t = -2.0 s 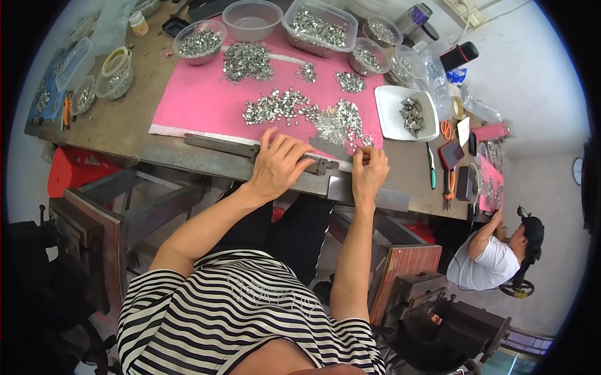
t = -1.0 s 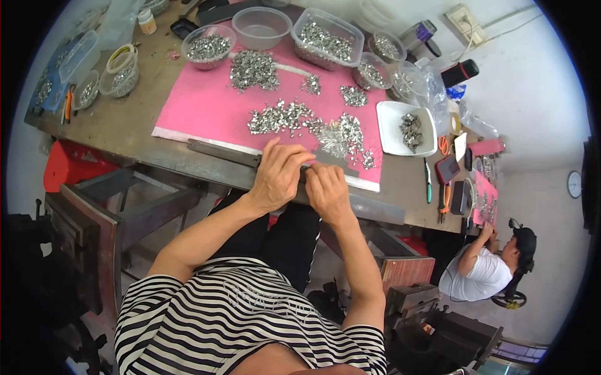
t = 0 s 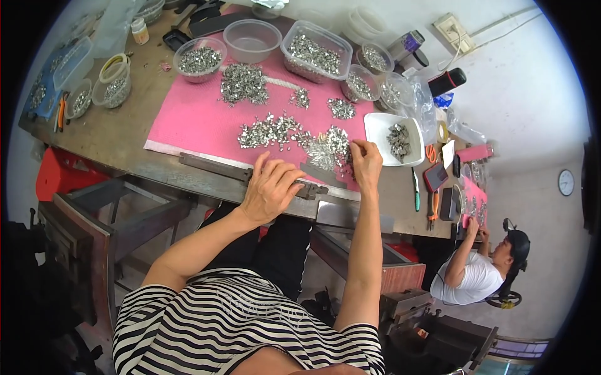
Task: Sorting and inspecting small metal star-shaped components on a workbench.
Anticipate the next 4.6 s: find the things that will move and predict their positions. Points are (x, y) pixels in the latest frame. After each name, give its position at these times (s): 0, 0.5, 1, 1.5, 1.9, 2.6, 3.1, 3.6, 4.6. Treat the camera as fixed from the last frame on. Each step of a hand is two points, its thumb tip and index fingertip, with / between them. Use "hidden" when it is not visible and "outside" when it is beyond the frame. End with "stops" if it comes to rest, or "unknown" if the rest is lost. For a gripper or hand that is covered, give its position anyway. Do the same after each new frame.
left hand: (298, 186)/(301, 174) (290, 180)/(301, 169) (293, 179)/(301, 167) (292, 179)/(303, 168) (281, 176)/(289, 166) (243, 144)/(240, 142) (251, 156)/(250, 153) (272, 181)/(270, 177) (242, 145)/(242, 141)
right hand: (353, 145)/(355, 146) (335, 167)/(339, 165) (311, 190)/(311, 185) (316, 188)/(316, 183) (311, 187)/(316, 181) (276, 141)/(281, 141) (283, 171)/(287, 169) (283, 180)/(284, 176) (279, 145)/(280, 143)

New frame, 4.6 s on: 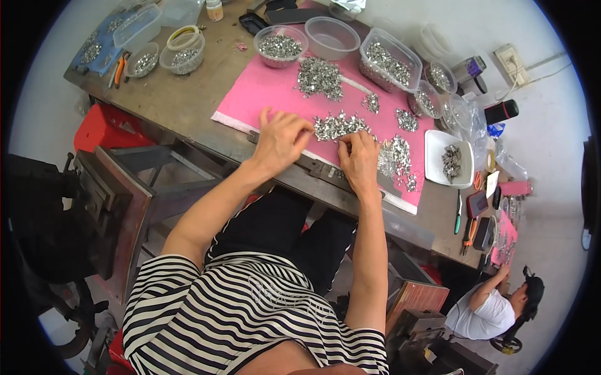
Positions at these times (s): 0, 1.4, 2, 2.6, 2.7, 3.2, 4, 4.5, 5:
left hand: (309, 136)/(309, 131) (308, 133)/(306, 131) (338, 177)/(339, 173) (223, 246)/(233, 237) (172, 325)/(181, 348) (168, 316)/(145, 334) (217, 331)/(214, 322) (179, 329)/(178, 313) (238, 292)/(227, 269)
right hand: (343, 142)/(344, 140) (338, 141)/(339, 139) (349, 180)/(352, 177) (335, 169)/(350, 167) (337, 171)/(352, 169) stops

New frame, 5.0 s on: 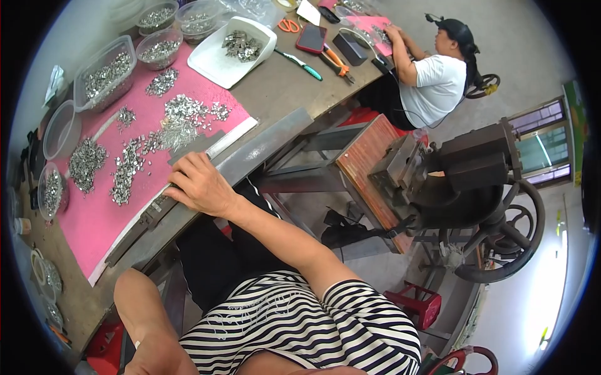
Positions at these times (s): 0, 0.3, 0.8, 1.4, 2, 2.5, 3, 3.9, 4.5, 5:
left hand: outside outside outside outside outside outside outside (175, 189)/(168, 182) (137, 188)/(125, 180) (119, 201)/(116, 201)
right hand: (168, 193)/(174, 180) (167, 195)/(173, 181) (167, 197)/(172, 181) (169, 197)/(174, 179) (168, 197)/(174, 179) (168, 196)/(173, 181) (187, 169)/(183, 166) (183, 170)/(177, 167) (146, 172)/(146, 167) (143, 172)/(146, 166)

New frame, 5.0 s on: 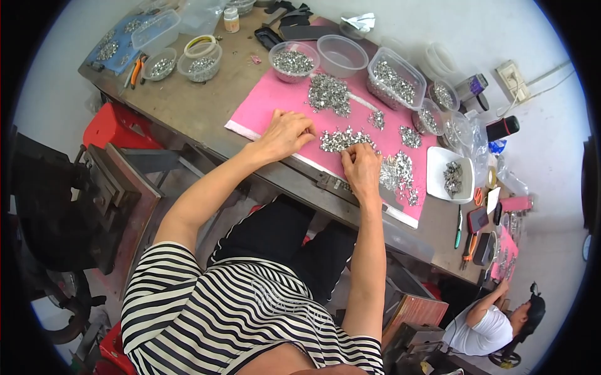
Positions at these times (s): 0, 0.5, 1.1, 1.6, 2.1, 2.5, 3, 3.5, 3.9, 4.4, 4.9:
left hand: (313, 138)/(311, 134) (315, 136)/(317, 133) (318, 139)/(318, 135) (336, 166)/(335, 163) (351, 193)/(352, 188) (357, 194)/(360, 183) (315, 188)/(311, 174) (316, 187)/(312, 173) (355, 175)/(356, 145) (339, 166)/(341, 161) (349, 168)/(348, 159)
right hand: (344, 153)/(349, 154) (343, 156)/(348, 156) (351, 162)/(351, 159) (364, 173)/(367, 172) (361, 197)/(363, 193) (374, 200)/(377, 194) (361, 211)/(374, 204) (365, 211)/(376, 203) (364, 169)/(369, 151) (371, 178)/(370, 170) (359, 167)/(361, 163)

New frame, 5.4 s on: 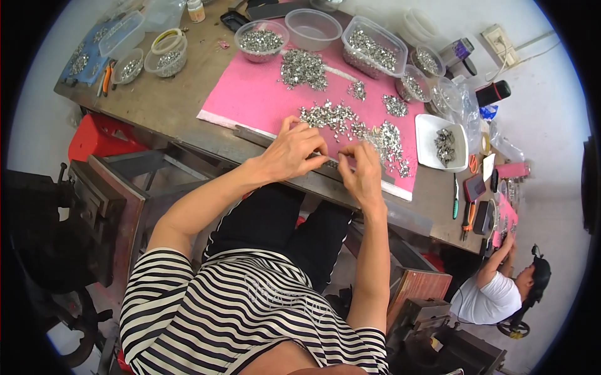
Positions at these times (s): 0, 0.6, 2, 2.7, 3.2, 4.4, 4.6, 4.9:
left hand: (323, 158)/(319, 151) (323, 163)/(324, 154) (334, 160)/(332, 155) (334, 168)/(333, 161) (334, 163)/(337, 139) (332, 141)/(331, 136) stops
right hand: (341, 156)/(345, 152) (345, 160)/(344, 154) (353, 139)/(355, 136) (346, 169)/(348, 164) (351, 159)/(349, 143) (348, 147)/(352, 149) stops

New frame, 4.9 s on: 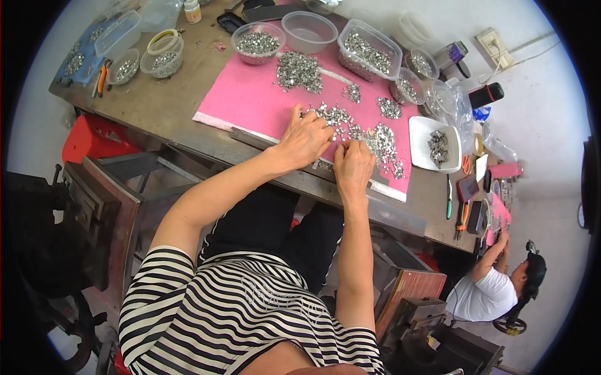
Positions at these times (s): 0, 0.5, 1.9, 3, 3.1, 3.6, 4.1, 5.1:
left hand: (327, 143)/(328, 137) (335, 167)/(335, 162) (331, 135)/(333, 134) (333, 165)/(335, 161) (331, 164)/(334, 160) (319, 164)/(323, 161) (317, 165)/(321, 161) (249, 145)/(251, 126)
right hand: (340, 145)/(345, 147) (350, 171)/(353, 168) (349, 148)/(353, 149) (356, 157)/(356, 155) (356, 157)/(356, 155) (362, 151)/(361, 147) (362, 161)/(363, 160) (362, 175)/(364, 170)

